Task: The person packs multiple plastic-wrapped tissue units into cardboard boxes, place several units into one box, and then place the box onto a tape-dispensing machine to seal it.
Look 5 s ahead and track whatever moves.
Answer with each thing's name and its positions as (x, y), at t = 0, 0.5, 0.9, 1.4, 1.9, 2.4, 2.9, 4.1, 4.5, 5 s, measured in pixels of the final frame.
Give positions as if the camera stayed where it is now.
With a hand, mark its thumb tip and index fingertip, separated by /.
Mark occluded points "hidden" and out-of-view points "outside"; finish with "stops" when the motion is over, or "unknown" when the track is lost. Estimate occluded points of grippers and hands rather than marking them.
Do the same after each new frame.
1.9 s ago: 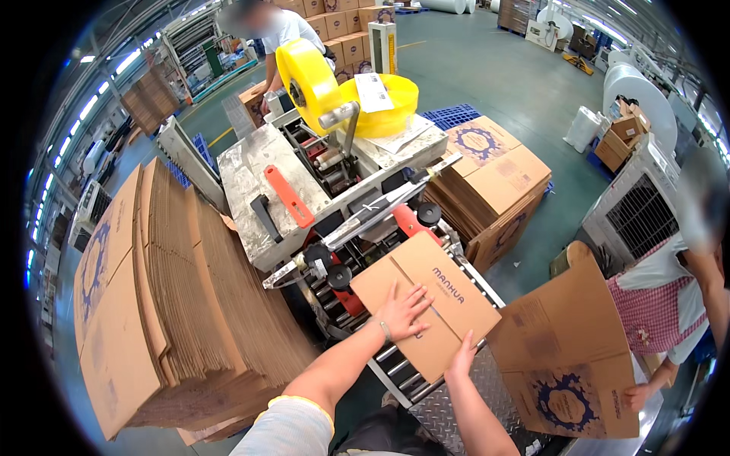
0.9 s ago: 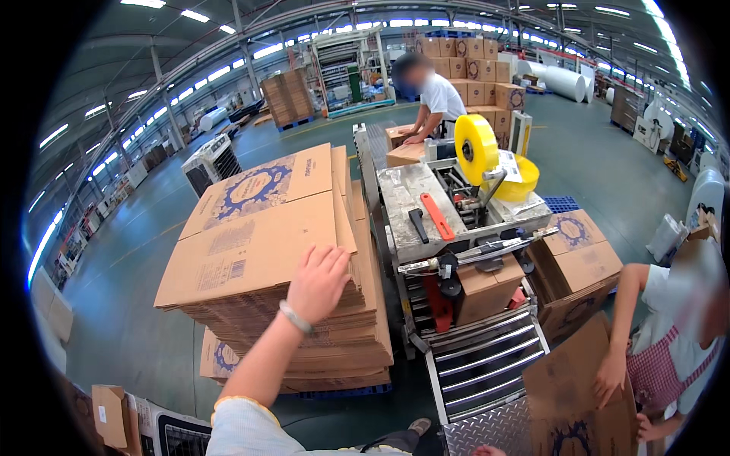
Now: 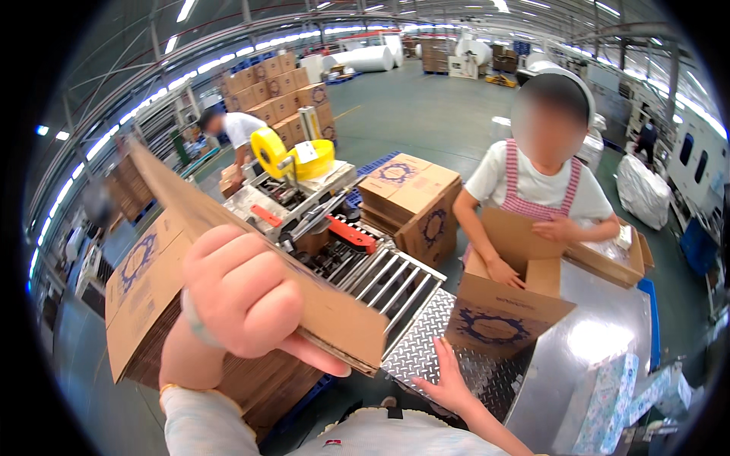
brown printed cardboard box: (279, 271) (446, 346) (453, 343) (481, 382) (480, 381) (451, 369) (449, 360) (481, 375) stops
blue floral tissue pack: hidden hidden hidden hidden hidden hidden hidden (648, 349) (611, 379) (577, 414)
blue floral tissue pack: hidden hidden hidden hidden hidden hidden hidden (682, 386) (682, 386) (649, 402)
left hand: (339, 366)/(272, 295) (413, 328)/(413, 302) (418, 301)/(416, 285) (464, 377)/(449, 372) (421, 423)/(434, 397) (429, 364)/(434, 337) (381, 329)/(378, 341) (491, 368)/(502, 351) (555, 412)/(573, 410) (567, 410)/(586, 415)
right hand: (413, 381)/(438, 340) (473, 367)/(485, 357) (461, 397)/(458, 396) (484, 423)/(484, 424) (505, 350)/(509, 327) (527, 346)/(527, 342) (427, 367)/(428, 359) (631, 366)/(654, 363) (580, 424)/(613, 409) (620, 386)/(629, 386)

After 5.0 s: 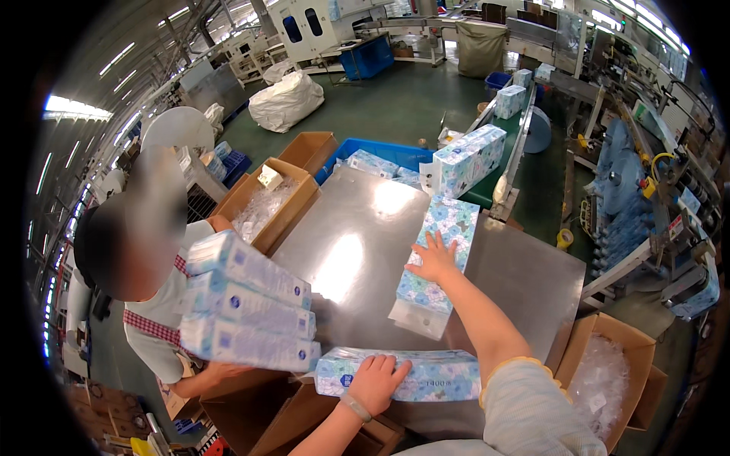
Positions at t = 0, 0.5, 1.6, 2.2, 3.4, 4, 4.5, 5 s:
blue floral tissue pack: (399, 375) (316, 433) (391, 438) (381, 455) hidden hidden outside hidden
blue floral tissue pack: (439, 256) (444, 330) outside (356, 441) hidden hidden hidden hidden
blue floral tissue pack: (468, 160) (468, 160) (468, 160) (468, 160) (375, 301) (362, 411) outside outside
blue floral tissue pack: (510, 100) (510, 100) (510, 100) (510, 100) (510, 100) (467, 330) (390, 387) outside
left hand: (387, 387)/(407, 362) outside/(270, 448) outside/(368, 449) outside (399, 403)/(384, 382) (389, 379)/(380, 354) outside outside
right hand: (407, 268)/(418, 246) (440, 335)/(447, 331) outside/(331, 450) (368, 445)/(357, 439) (403, 345)/(384, 329) (477, 343)/(476, 325) (421, 389)/(386, 373) outside

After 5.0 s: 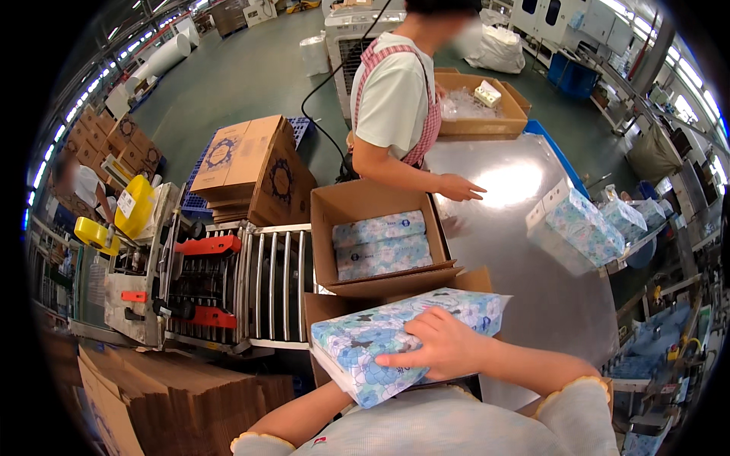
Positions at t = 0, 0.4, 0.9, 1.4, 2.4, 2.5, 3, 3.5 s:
blue floral tissue pack: (405, 340) (405, 309) (406, 326) stops
clear plastic handle strip: hidden hidden hidden hidden (562, 426) (550, 397) (428, 329) (400, 320)
left hand: (397, 380)/(405, 349) (408, 370)/(402, 347) (385, 339)/(383, 311) (374, 331)/(374, 320) (421, 354)/(429, 343) (451, 377)/(463, 372) (401, 331)/(406, 329) (366, 322)/(366, 323)
right hand: (421, 363)/(379, 363) (390, 318)/(363, 317) (527, 340)/(533, 327) (563, 415)/(573, 431) (560, 425)/(571, 422) (550, 400)/(559, 396) (453, 339)/(451, 331) (425, 314)/(432, 318)

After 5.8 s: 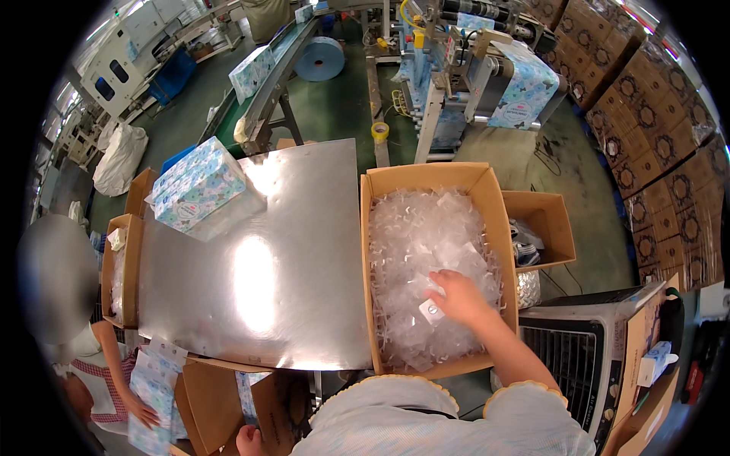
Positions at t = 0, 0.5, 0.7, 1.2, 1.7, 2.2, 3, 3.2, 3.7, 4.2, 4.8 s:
blue floral tissue pack: (208, 189) (208, 189) (208, 189) (208, 189) (208, 189) (208, 189) (208, 189) (208, 189) (211, 204) (208, 281) (190, 315)
blue floral tissue pack: (190, 172) (190, 172) (190, 172) (190, 172) (190, 172) (190, 172) (190, 172) (190, 172) (190, 172) (190, 172) (189, 204)
cardboard box of clear plastic pieces: (436, 268) (436, 268) (436, 268) (436, 268) (446, 259) (442, 261) (435, 270) (429, 264) (384, 229) stops
left hand: (256, 431)/(256, 428) (263, 450)/(260, 446) (271, 445)/(266, 440) (259, 422)/(256, 416) (265, 417)/(262, 409) (267, 415)/(265, 410) (262, 421)/(260, 415) (261, 420)/(259, 415) (228, 406)/(226, 400) (198, 331)/(178, 314) (186, 339)/(167, 314)
right hand: (431, 289)/(433, 271) (433, 229)/(442, 218) (428, 249)/(434, 239) (451, 309)/(455, 296) (458, 343)/(458, 341) (451, 343)/(450, 343) (384, 328)/(404, 326) (392, 327)/(403, 322) (233, 205)/(224, 158) (222, 279)/(200, 258) (213, 206)/(205, 172)

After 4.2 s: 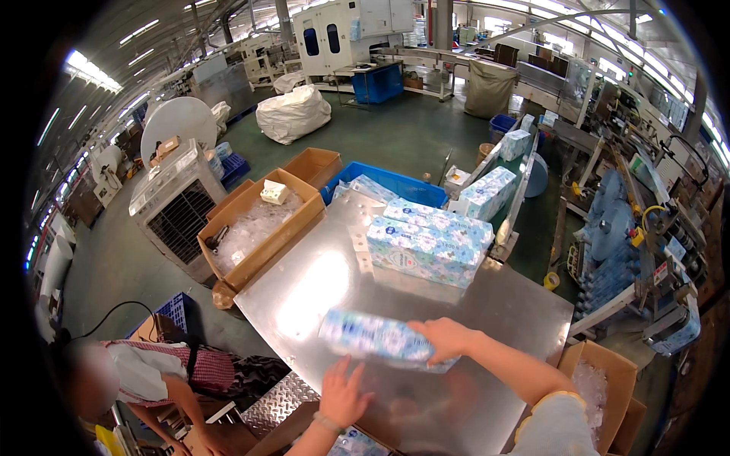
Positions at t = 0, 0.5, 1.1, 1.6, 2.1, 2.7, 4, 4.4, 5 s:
brown printed cardboard box: (331, 439) (331, 439) (331, 439) (331, 439) (331, 439) (310, 451) outside outside outside
blue floral tissue pack: (388, 340) (369, 374) (311, 452) (319, 451) (327, 451) outside hidden hidden hidden
blue floral tissue pack: (422, 253) (421, 258) (451, 365) outside (305, 432) (287, 436) hidden hidden hidden
left hand: (367, 393)/(361, 368) (359, 401)/(368, 373) outside/(288, 455) outside/(319, 455) outside/(286, 450) outside outside outside outside
right hand: (429, 365)/(412, 325) (449, 283)/(460, 246) (453, 365)/(481, 322) outside (325, 442)/(312, 419) (353, 435)/(349, 427) outside (219, 453)/(226, 455) outside

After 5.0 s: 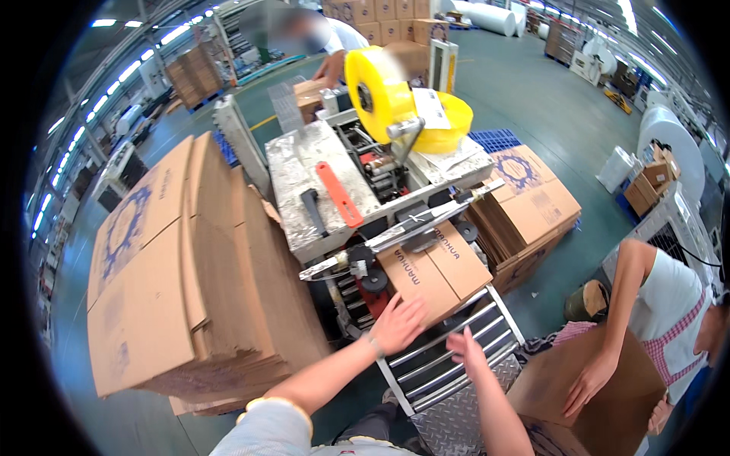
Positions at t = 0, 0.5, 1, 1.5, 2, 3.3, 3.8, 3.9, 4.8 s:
brown printed cardboard box: (436, 271) (412, 342) (412, 342) hidden hidden hidden hidden hidden hidden
brown printed cardboard box: (139, 268) (110, 318) hidden hidden outside outside (451, 431) (448, 433) outside
left hand: (420, 329)/(427, 310) (198, 346)/(195, 325) unknown
right hand: (467, 328)/(450, 336) (473, 431)/(470, 429) outside outside outside outside outside outside outside

